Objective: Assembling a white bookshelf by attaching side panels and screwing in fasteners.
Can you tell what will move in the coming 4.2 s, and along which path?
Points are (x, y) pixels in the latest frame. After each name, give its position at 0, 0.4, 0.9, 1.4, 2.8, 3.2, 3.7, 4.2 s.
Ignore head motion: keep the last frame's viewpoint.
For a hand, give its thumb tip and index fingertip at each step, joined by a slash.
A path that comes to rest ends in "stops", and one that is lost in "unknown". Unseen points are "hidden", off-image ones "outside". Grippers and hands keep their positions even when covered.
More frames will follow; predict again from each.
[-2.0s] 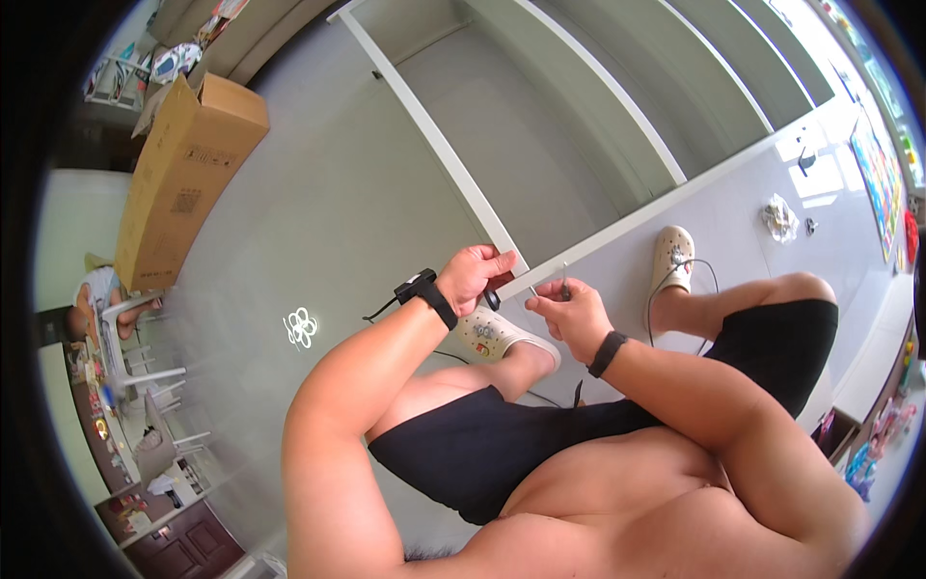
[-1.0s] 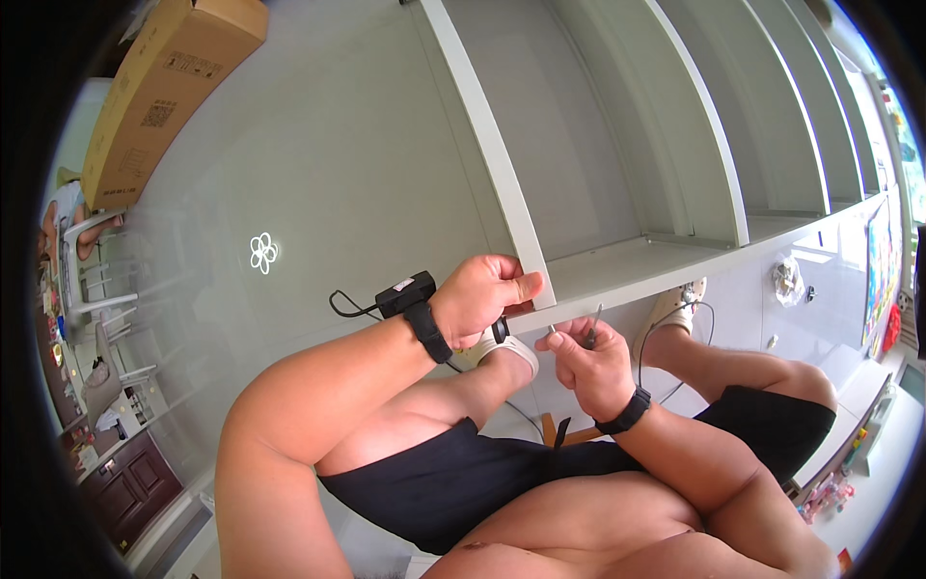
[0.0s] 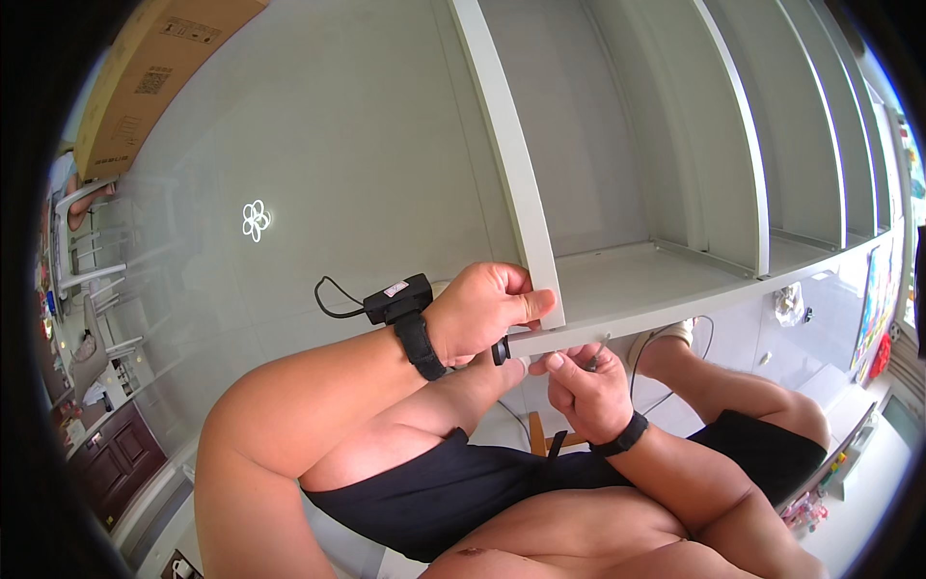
small dark-handled screwdriver: (595, 358) (594, 358) (595, 355) (592, 353) (573, 343) (579, 341) (586, 345) (598, 345)
left hand: (554, 292)/(550, 307) (555, 292)/(550, 306) (553, 290)/(553, 302) (547, 280)/(547, 296) (539, 269)/(540, 284) (544, 271)/(544, 287) (553, 272)/(551, 284) (565, 280)/(563, 293)
right hand: (555, 355)/(548, 362) (556, 350)/(551, 357) (559, 346)/(556, 354) (555, 338)/(550, 349) (540, 340)/(540, 341) (550, 333)/(543, 342) (560, 331)/(546, 343) (567, 335)/(562, 342)

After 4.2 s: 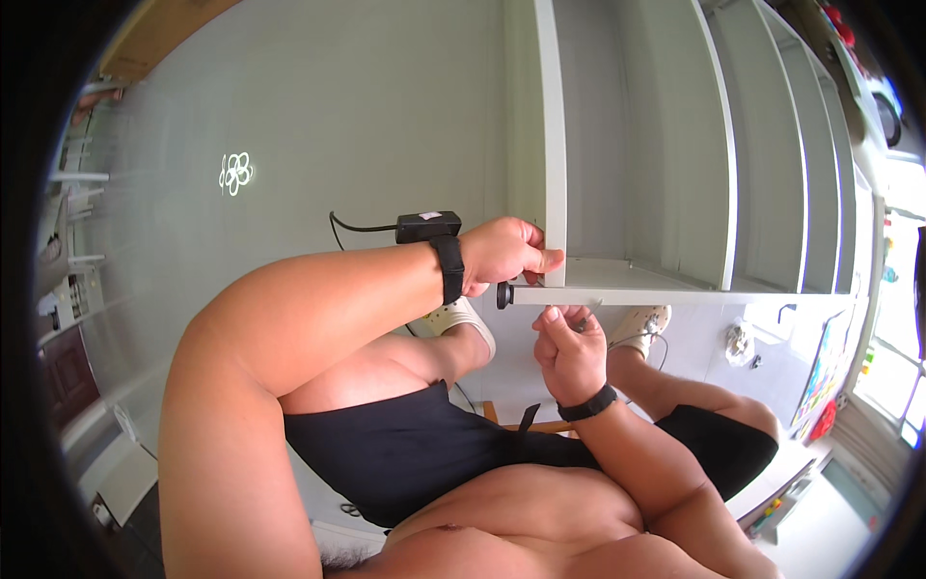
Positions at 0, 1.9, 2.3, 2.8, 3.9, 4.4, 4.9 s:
small dark-handled screwdriver: (582, 321) (597, 333) (599, 334) (565, 366) (549, 330) stops
silver screw: hidden hidden (575, 321) (551, 305) (551, 300) stops
left hand: (568, 255)/(562, 268) (545, 282)/(571, 283) (567, 276)/(560, 273) (558, 255)/(555, 252) (560, 254)/(555, 250) (553, 253)/(549, 247) (552, 255)/(550, 249)
right hand: (556, 307)/(550, 314) (573, 322)/(562, 344) (565, 313)/(552, 315) (573, 332)/(561, 328) (545, 335)/(545, 327) (545, 331)/(543, 336) (545, 330)/(540, 336)

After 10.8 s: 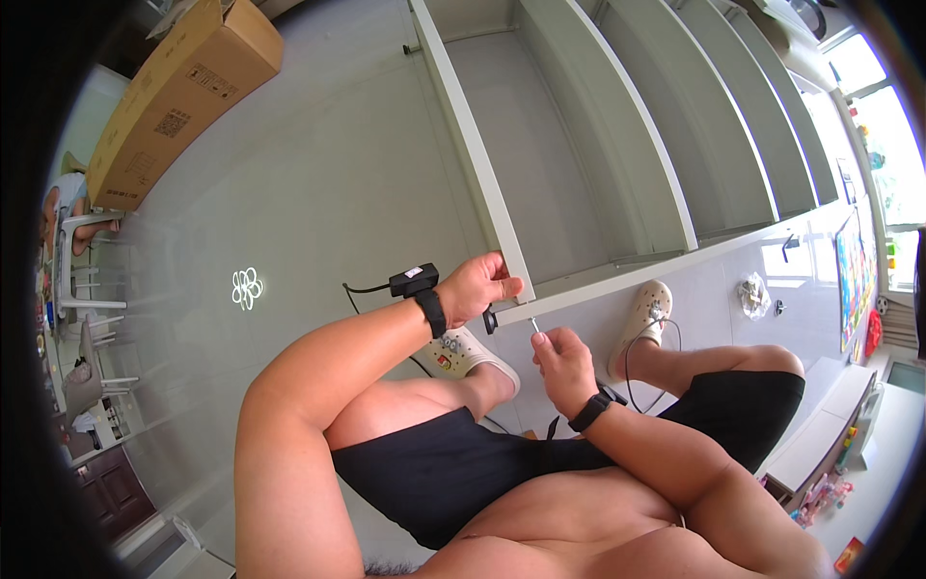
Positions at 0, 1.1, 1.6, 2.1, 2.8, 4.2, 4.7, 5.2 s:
left hand: (524, 278)/(524, 274) (524, 279)/(523, 275) (525, 314)/(523, 277) stops

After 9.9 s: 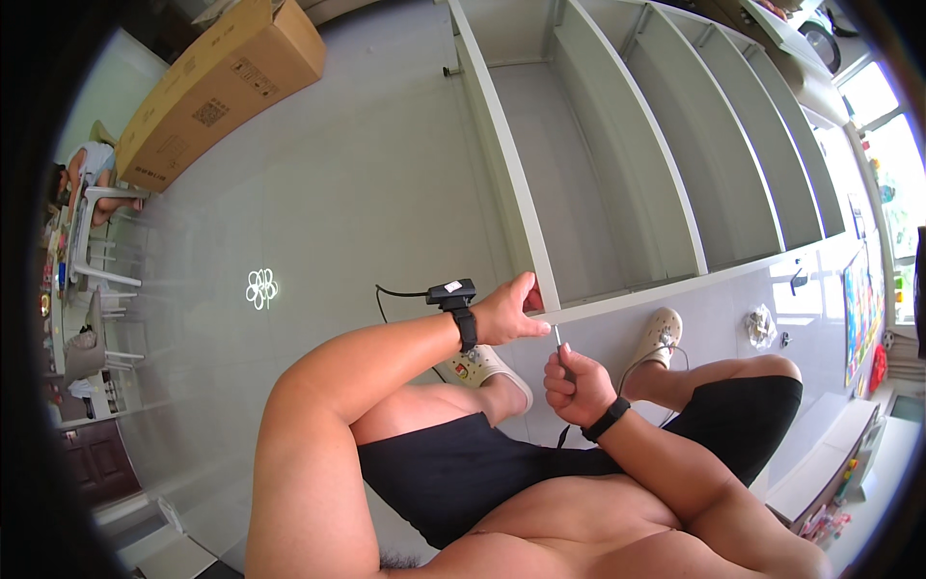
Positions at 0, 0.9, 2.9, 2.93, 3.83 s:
left hand: (549, 324)/(545, 292) (547, 325)/(548, 293) (552, 290)/(548, 295) stops

